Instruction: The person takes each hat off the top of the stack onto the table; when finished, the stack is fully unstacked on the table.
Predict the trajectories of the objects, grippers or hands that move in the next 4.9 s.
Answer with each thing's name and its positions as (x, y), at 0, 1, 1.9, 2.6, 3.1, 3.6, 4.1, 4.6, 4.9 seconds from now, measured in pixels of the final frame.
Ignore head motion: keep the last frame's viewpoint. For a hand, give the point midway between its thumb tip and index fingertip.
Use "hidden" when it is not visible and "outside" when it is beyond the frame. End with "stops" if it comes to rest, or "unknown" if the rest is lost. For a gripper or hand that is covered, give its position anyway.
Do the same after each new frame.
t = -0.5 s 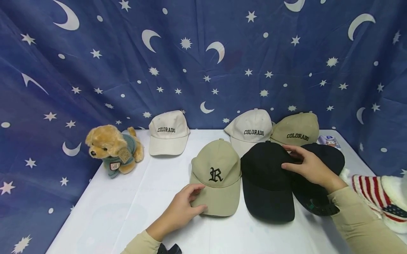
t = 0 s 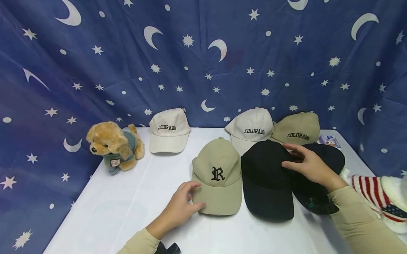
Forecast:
cream COLORADO baseball cap: (169, 131) (169, 131) (169, 131) (171, 132) (172, 133) (177, 133) (187, 133) (195, 131) (199, 131)
left hand: (202, 193) (161, 152) (154, 147) (158, 148) (157, 147) (163, 146) (175, 145) (183, 143) (186, 142)
right hand: (283, 154) (261, 144) (223, 141) (220, 143) (220, 144) (220, 145) stops

